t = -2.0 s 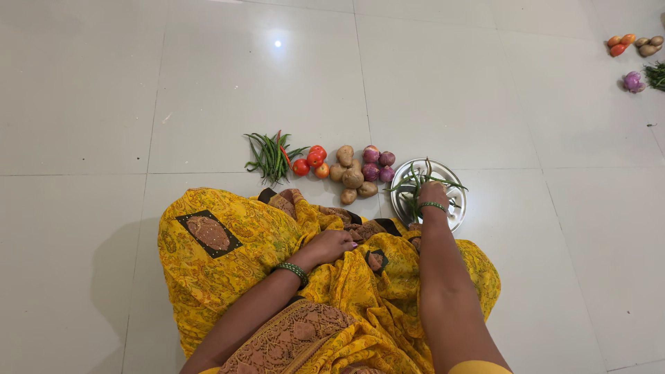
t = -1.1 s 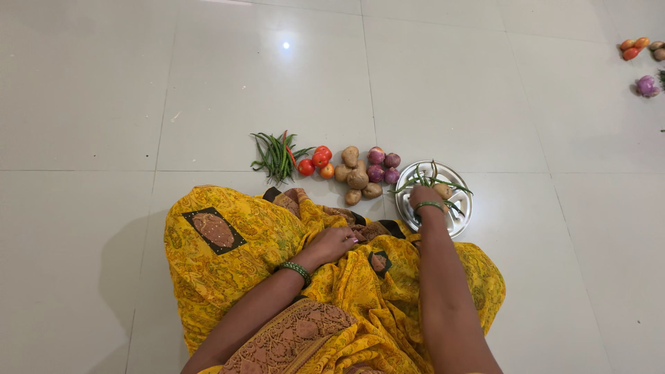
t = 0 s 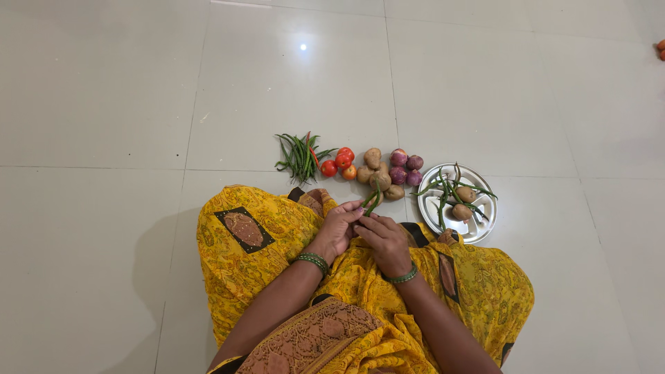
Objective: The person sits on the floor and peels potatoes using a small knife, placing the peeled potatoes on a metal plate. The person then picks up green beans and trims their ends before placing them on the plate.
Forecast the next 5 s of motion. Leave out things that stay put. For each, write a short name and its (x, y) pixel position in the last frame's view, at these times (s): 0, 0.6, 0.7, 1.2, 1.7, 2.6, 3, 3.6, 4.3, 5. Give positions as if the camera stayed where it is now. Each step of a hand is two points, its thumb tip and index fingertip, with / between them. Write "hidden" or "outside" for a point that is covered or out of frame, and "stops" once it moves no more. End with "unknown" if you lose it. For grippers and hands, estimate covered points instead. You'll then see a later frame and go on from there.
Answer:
small black cloth: (402, 216) (379, 238) (383, 241) (396, 229) (394, 216) (370, 222) (372, 223) (371, 223) (390, 214) (457, 211)
small bunch of green chilies: (372, 202) (371, 204) (380, 214) (393, 219) (373, 200) (393, 211) hidden hidden (383, 198) (370, 188)
left hand: (361, 209)/(368, 203) (364, 211)/(368, 206) (371, 221)/(376, 216) (378, 227)/(382, 234) (361, 214)/(366, 220) (367, 220)/(370, 219) (364, 221)/(369, 220) (366, 219)/(371, 217) (363, 211)/(369, 217) (356, 203)/(360, 209)
right hand: (368, 234)/(359, 225) (370, 239)/(368, 230) (378, 230)/(381, 226) (394, 214)/(395, 215) (403, 213)/(403, 201) (380, 227)/(372, 206) (380, 229)/(374, 209) (379, 222)/(372, 207) (401, 210)/(396, 205) (476, 201)/(472, 201)

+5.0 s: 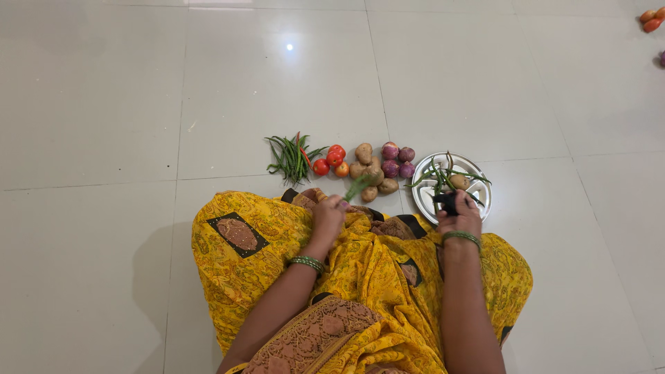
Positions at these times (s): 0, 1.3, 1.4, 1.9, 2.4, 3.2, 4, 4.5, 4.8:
small black cloth: (447, 203) (486, 210) (488, 210) (495, 196) hidden hidden (406, 203) (397, 205) (394, 208)
pair of long green chilies: hidden hidden hidden hidden hidden hidden (403, 192) (373, 184) (380, 178)
left hand: (347, 203)/(351, 209) (294, 169)/(291, 174) (293, 169)/(291, 174) (331, 192)/(320, 190) (349, 225)/(340, 215) (352, 225)/(343, 216) (372, 199)/(373, 195) (365, 204)/(369, 209) (363, 196)/(369, 202)
right hand: (464, 191)/(461, 191) (503, 199)/(499, 200) (506, 199)/(502, 199) (508, 176)/(504, 182) (444, 180)/(446, 170) (449, 173)/(451, 169) (404, 190)/(407, 188) (395, 195)/(397, 190) (383, 206)/(382, 201)

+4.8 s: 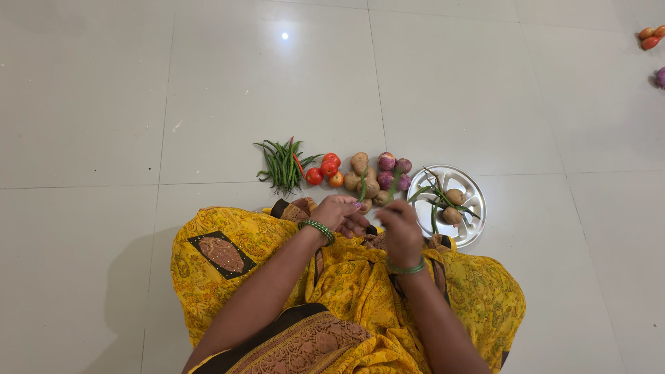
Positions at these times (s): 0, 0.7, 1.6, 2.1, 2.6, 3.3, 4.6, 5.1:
small black cloth: (390, 216) (382, 223) (373, 211) (389, 210) (442, 192) (370, 221) stops
pair of long green chilies: (377, 186) (359, 174) (375, 194) (389, 206) (377, 208) (365, 214) stops
left hand: (359, 203)/(365, 210) (352, 197)/(356, 203) (364, 224)/(357, 224) (369, 225)/(366, 224) (359, 221)/(355, 220) (358, 206)/(362, 209) (358, 213)/(364, 202) (362, 217)/(365, 210)
right hand: (379, 215)/(379, 211) (383, 208)/(386, 202) (373, 211)/(378, 192) (392, 202)/(395, 185) (444, 188)/(452, 182) (380, 212)/(369, 201) (380, 220)/(367, 204) (379, 222)/(367, 208)

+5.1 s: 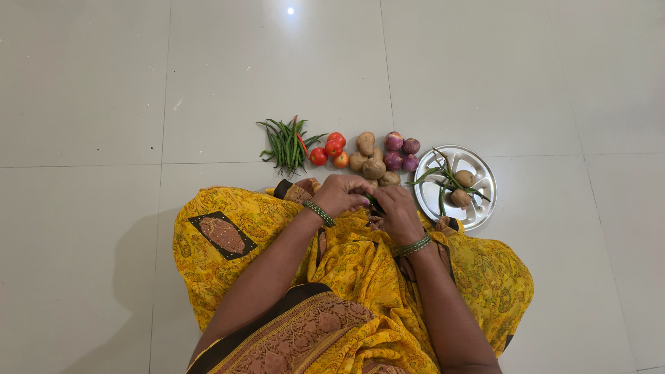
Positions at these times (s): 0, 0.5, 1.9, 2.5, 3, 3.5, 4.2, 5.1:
small black cloth: (375, 206) (378, 204) (369, 202) (413, 188) (368, 197) (383, 193) (413, 186) (393, 194)
pair of long green chilies: (372, 198) hidden (405, 184) (374, 183) (373, 185) (373, 188) (375, 187) (360, 174)
left hand: (367, 200)/(371, 193) (369, 198)/(372, 194) (366, 193)/(369, 191) (356, 182)/(357, 178) (364, 189)/(367, 186) (357, 182)/(360, 179) (355, 183)/(359, 179) (333, 158)/(337, 154)
right hand: (384, 206)/(373, 191) (371, 207)/(373, 191) (375, 199)/(372, 179) (406, 186)/(413, 174) (365, 203)/(366, 179) (379, 197)/(383, 186) (407, 185)/(410, 173) (386, 193)/(390, 190)

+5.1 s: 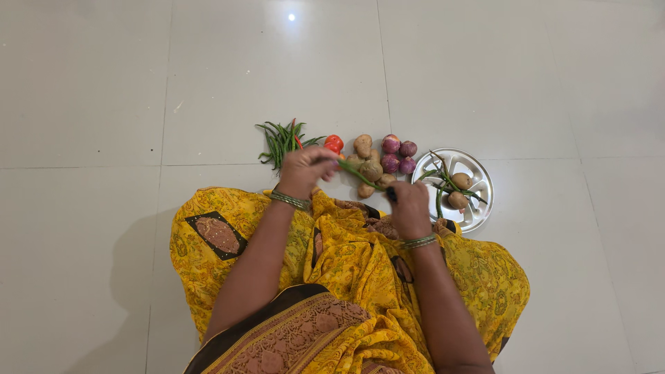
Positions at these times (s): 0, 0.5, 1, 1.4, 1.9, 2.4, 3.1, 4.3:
small black cloth: (392, 194) (456, 190) (456, 192) (478, 190) (531, 206) (469, 178) hidden (389, 206)
pair of long green chilies: (359, 175) (281, 115) (279, 132) hidden hidden hidden hidden hidden
few slender green chilies: hidden hidden hidden (437, 170) (437, 170) (437, 170) hidden (381, 197)
left hand: (332, 158)/(336, 155) (267, 130)/(264, 128) (275, 138)/(276, 135) (286, 157)/(285, 153) (305, 152)/(304, 142) (351, 236)/(343, 242) (360, 232)/(352, 228) (359, 206)/(362, 199)
right hand: (385, 194)/(388, 191) (447, 186)/(453, 183) (446, 188)/(452, 184) (468, 185)/(473, 183) (533, 189)/(534, 195) (461, 180)/(461, 174) (423, 179)/(419, 175) (380, 199)/(382, 197)

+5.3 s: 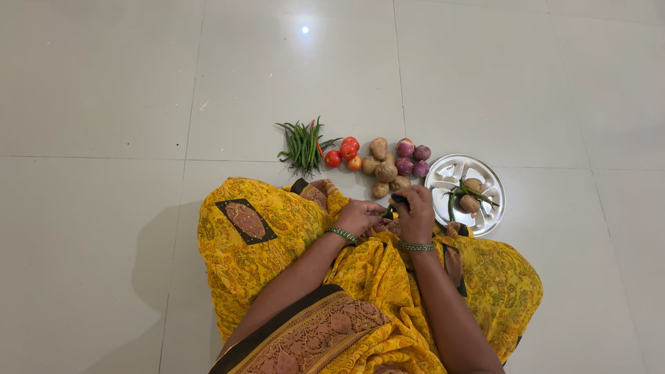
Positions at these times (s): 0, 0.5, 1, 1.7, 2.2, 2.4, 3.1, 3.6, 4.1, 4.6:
small black cloth: (399, 202) (400, 199) (398, 200) (390, 208) (402, 202) (379, 204) (390, 201) (381, 204) (377, 203) (385, 207)
few slender green chilies: (389, 211) (393, 207) (391, 205) (391, 196) (387, 189) (393, 188) (384, 202) (399, 190) (392, 190) (398, 189)
left hand: (379, 219)/(386, 212) (379, 220)/(386, 211) (379, 222)/(384, 213) (380, 215)/(385, 203) (371, 200)/(379, 193) (371, 201)/(383, 195) (374, 206)/(385, 201) (375, 205)/(384, 204) (376, 204)/(386, 204) (377, 209)/(389, 201)
right hand: (395, 200)/(401, 194) (402, 197)/(401, 188) (401, 199)/(399, 192) (394, 205)/(392, 196) (405, 199)/(404, 189) (385, 205)/(383, 194) (396, 196)/(394, 186) (386, 203)/(384, 195) (382, 206)/(381, 196) (388, 203)/(388, 193)

